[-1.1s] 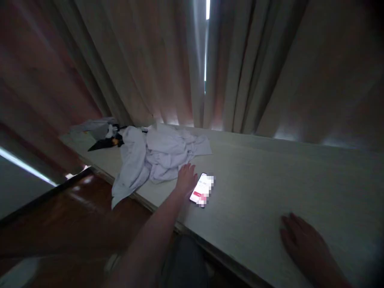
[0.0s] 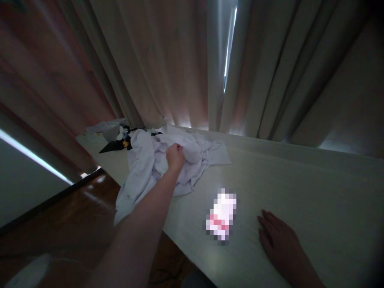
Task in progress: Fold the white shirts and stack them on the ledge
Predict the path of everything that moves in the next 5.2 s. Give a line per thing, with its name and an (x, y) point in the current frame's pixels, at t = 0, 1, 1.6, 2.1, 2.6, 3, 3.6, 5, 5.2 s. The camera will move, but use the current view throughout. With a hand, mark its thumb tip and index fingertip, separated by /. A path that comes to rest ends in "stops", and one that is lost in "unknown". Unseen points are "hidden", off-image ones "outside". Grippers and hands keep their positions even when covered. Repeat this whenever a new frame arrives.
white long-sleeved button-up shirt: (182, 148) outside outside outside hidden hidden outside outside outside
left hand: (182, 148)/(182, 148) (352, 261)/(340, 273) (328, 242)/(331, 255) (308, 229)/(307, 222) (327, 186)/(329, 175) (332, 214)/(327, 202) (322, 246)/(308, 225) (285, 223)/(277, 214) (294, 233)/(276, 202)

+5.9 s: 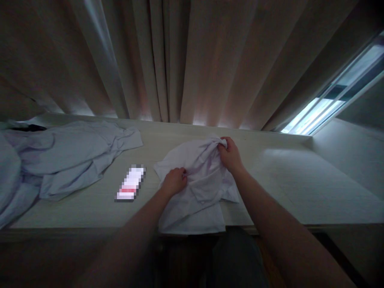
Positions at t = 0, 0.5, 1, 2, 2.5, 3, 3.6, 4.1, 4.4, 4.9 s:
white long-sleeved button-up shirt: (197, 186) (189, 198) (188, 200) (190, 202) (191, 202) (187, 198) (188, 190) (197, 181) (208, 171) (246, 198)
left hand: (187, 176)/(187, 174) (179, 169)/(180, 165) (170, 170)/(169, 169) (172, 167)/(178, 163) (180, 167)/(176, 146) (183, 158)/(183, 151) (170, 159)/(170, 153) (155, 115)/(156, 119) (135, 27)/(133, 45) unknown
right hand: (220, 145)/(218, 140) (193, 174)/(191, 180) (195, 171)/(193, 172) (196, 177)/(194, 172) (195, 156)/(191, 155) (194, 169)/(192, 161) (207, 155)/(204, 151) (249, 107)/(249, 115) (347, 4)/(324, 34) unknown

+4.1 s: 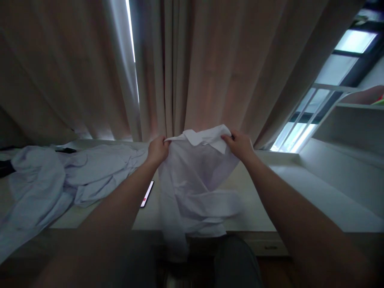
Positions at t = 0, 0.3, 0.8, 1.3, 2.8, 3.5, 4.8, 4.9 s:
white long-sleeved button-up shirt: (195, 182) (201, 172) (211, 174) (275, 209) (192, 192) (196, 184) (195, 198) (194, 197)
left hand: (170, 141)/(169, 143) (167, 109)/(164, 113) (151, 61)/(141, 73) unknown
right hand: (223, 136)/(226, 140) (243, 105)/(244, 109) (297, 50)/(291, 54) unknown

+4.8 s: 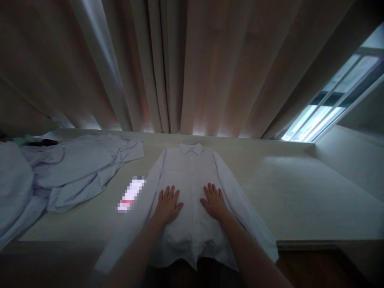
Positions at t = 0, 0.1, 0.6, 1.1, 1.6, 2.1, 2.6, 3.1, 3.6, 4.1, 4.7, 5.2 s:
white long-sleeved button-up shirt: (193, 200) (191, 198) (195, 197) (195, 197) (195, 197) (195, 197) (198, 197) (197, 195) (196, 192) (195, 190) stops
left hand: (182, 202)/(179, 189) (177, 199)/(174, 187) (173, 202)/(169, 188) (179, 201)/(175, 187) (182, 213)/(178, 197) unknown
right hand: (202, 197)/(205, 185) (208, 194)/(211, 184) (224, 196)/(226, 186) (217, 196)/(218, 185) (206, 211)/(207, 195) (206, 210)/(209, 195) (253, 207)/(256, 199) (285, 184)/(282, 179) (265, 199)/(272, 194) (280, 192)/(286, 189) (291, 191)/(293, 190) unknown

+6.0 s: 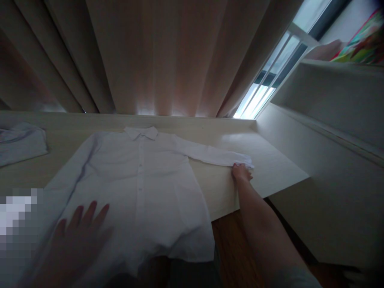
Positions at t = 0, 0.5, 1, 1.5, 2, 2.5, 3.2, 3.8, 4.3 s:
white long-sleeved button-up shirt: (140, 189) (141, 189) (141, 190) (126, 202) (124, 204) (127, 207) (133, 202) (118, 217) (120, 217)
left hand: (105, 232)/(105, 209) (103, 233)/(105, 209) (105, 233)/(104, 209) (105, 234)/(102, 210) (94, 243)/(95, 231) (67, 235)/(68, 225) (112, 227)/(109, 207) outside/(17, 277) outside

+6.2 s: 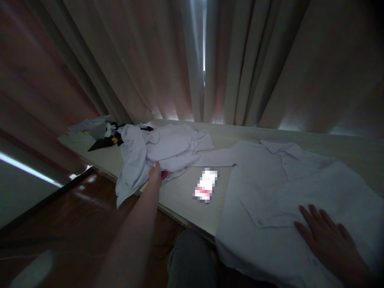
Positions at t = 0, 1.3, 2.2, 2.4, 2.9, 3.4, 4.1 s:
white long-sleeved button-up shirt: (288, 206) (312, 216) (309, 224) (314, 227) (296, 220) stops
left hand: (160, 163)/(162, 166) (214, 117)/(208, 116) (354, 260)/(363, 251) (306, 232)/(305, 216) (257, 218)/(252, 204) (264, 221)/(258, 202) (258, 212)/(252, 207)

